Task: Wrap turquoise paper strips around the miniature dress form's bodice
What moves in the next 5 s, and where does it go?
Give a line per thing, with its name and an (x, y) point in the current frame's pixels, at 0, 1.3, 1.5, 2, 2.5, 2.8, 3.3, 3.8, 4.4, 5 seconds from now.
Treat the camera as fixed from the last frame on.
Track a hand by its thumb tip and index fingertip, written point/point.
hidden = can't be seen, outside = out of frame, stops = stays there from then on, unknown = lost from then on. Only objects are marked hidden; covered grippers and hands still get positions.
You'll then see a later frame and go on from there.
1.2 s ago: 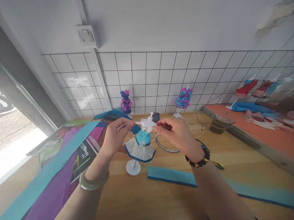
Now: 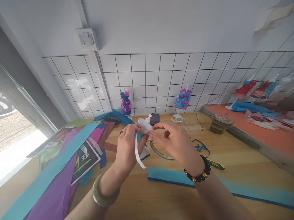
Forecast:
miniature dress form with white and turquoise skirt: (142, 134) (141, 141) (141, 142) (141, 147) (140, 143) (138, 142) (140, 137) (142, 133) (141, 137) (130, 129)
white tape roll with loose strip: (161, 151) (157, 132) (158, 132) (167, 151) (164, 148) (163, 149) (164, 145) (166, 148) (159, 144) (146, 129)
left hand: (145, 134)/(139, 133) (146, 133)/(139, 128) (147, 136)/(140, 128) (146, 149)/(147, 136) (140, 130)/(143, 135) (141, 128)/(139, 126) (134, 126)/(130, 119) (152, 150)/(162, 142) (148, 132)/(140, 116) (139, 130)/(132, 114)
right hand: (150, 132)/(152, 130) (156, 125)/(157, 128) (155, 127)/(156, 129) (156, 139)/(151, 135) (152, 136)/(154, 137) (151, 136)/(157, 140) (152, 129)/(157, 134) (154, 128)/(155, 132) (151, 131)/(157, 140) (148, 133)/(149, 139)

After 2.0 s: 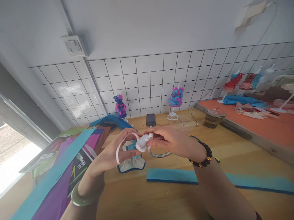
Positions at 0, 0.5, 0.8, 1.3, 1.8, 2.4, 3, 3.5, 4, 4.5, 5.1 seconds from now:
miniature dress form with white and turquoise skirt: (134, 150) (133, 146) (131, 146) (134, 140) (135, 136) (134, 139) (123, 133) (116, 131) (112, 126) (90, 120) (93, 120)
white tape roll with loose strip: (160, 152) (158, 149) (157, 149) (158, 145) (160, 148) (153, 145) (139, 131) (140, 129) (138, 130) (133, 146) (127, 149)
left hand: (139, 151)/(140, 138) (132, 133)/(136, 138) (132, 131)/(131, 129) (126, 130)/(121, 123) (145, 152)/(154, 143) (140, 134)/(132, 118) (132, 133)/(124, 117) (128, 130)/(119, 120) (124, 128)/(116, 119) (115, 128)/(117, 123) (117, 131)/(123, 130)
right hand: (147, 141)/(144, 137) (144, 138)/(147, 138) (143, 138)/(150, 141) (145, 131)/(150, 135) (146, 129)/(148, 134) (143, 132)/(150, 141) (140, 135)/(142, 141) (142, 136)/(144, 142) (141, 137)/(144, 143) (134, 147)/(139, 153) (165, 149)/(163, 150)

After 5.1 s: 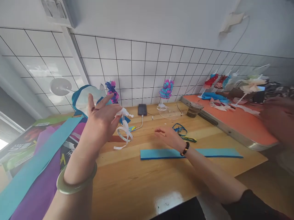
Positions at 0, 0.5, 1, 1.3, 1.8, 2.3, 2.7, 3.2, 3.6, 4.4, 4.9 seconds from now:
miniature dress form with white and turquoise skirt: (92, 101) (96, 108) (98, 111) (99, 108) (102, 108) (102, 111) (95, 112) (114, 113) (121, 115) (128, 126) (132, 130)
white tape roll with loose strip: (124, 133) (128, 139) (127, 141) (123, 145) (128, 147) (131, 145) (129, 142) (151, 129) (152, 131) stops
small scissors: (186, 138) (181, 139) (165, 135) (143, 129) (136, 127) (138, 125) (138, 123) (162, 113) (167, 120) (164, 123) (170, 130)
left hand: (117, 114)/(123, 114) (123, 116)/(126, 113) (122, 119)/(127, 115) (122, 119)/(130, 115) (120, 122)/(133, 114) (125, 124)/(134, 114) (120, 115)/(124, 104) (121, 110)/(118, 97) (127, 112)/(124, 102) (130, 112)/(127, 107) (134, 114)/(134, 108)
right hand: (157, 133)/(155, 134) (190, 142)/(184, 143) unknown

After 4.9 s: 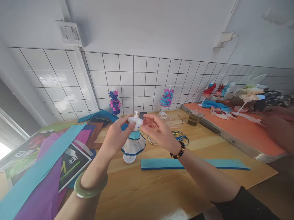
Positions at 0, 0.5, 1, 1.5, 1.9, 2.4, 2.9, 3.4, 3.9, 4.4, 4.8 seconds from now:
miniature dress form with white and turquoise skirt: (133, 137) (134, 139) (128, 137) (128, 137) (128, 137) (127, 137) (125, 140) (123, 145) (123, 147) (124, 147) (131, 138)
turquoise paper strip with dark blue edge: (202, 164) (202, 164) (202, 164) (202, 164) (202, 164) (202, 164) (202, 164) (202, 164) (202, 164) (202, 164) (205, 170)
left hand: (136, 122)/(135, 117) (136, 123)/(137, 118) (128, 121)/(127, 118) (128, 122)/(128, 118) (126, 118)/(129, 118) (123, 115)/(122, 106) (124, 118)/(126, 112) (122, 117)/(123, 114) (124, 117)/(126, 113) (126, 119)/(127, 115) (129, 119)/(129, 112)
right hand: (142, 127)/(143, 117) (142, 123)/(141, 115) (150, 144)/(148, 138) (156, 164)/(155, 164) (159, 167)/(157, 164) (156, 168)/(154, 166) (156, 170)/(154, 166) (156, 170)/(154, 166) (156, 168)/(158, 169) (155, 168)/(156, 168) (158, 163)/(158, 163)

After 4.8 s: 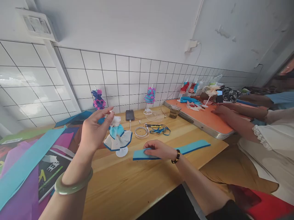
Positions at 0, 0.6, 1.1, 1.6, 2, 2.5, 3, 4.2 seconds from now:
turquoise paper strip with dark blue edge: (180, 150) (157, 152) (147, 146) (145, 144) (142, 140) stops
left hand: (114, 114)/(113, 108) (112, 119)/(119, 105) (113, 122)/(120, 106) (118, 123)/(119, 106) (121, 125)/(121, 107) (121, 124)/(121, 107) (121, 124)/(121, 108) (116, 121)/(120, 107)
right hand: (144, 152)/(144, 153) (134, 132)/(138, 134) (129, 126)/(130, 131) (129, 123)/(131, 126) (127, 123)/(129, 124) (127, 121)/(130, 122) stops

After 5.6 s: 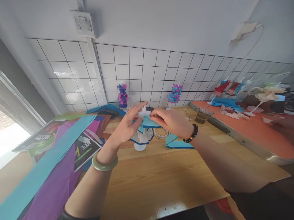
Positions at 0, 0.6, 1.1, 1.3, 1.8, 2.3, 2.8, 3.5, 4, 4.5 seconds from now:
miniature dress form with white and turquoise skirt: (142, 129) (143, 129) (143, 129) (144, 128) (147, 126) (150, 127) stops
left hand: (139, 119)/(147, 103) (145, 119)/(149, 104) (145, 120)/(150, 104) (145, 120)/(150, 103) (146, 117)/(141, 99) (150, 116)/(144, 103) (152, 118)/(144, 104) (152, 118)/(147, 105) stops
right hand: (152, 118)/(153, 118) (151, 119)/(153, 118) (153, 120)/(156, 119) (153, 120)/(156, 121) (156, 118)/(156, 119) (158, 117)/(157, 118) stops

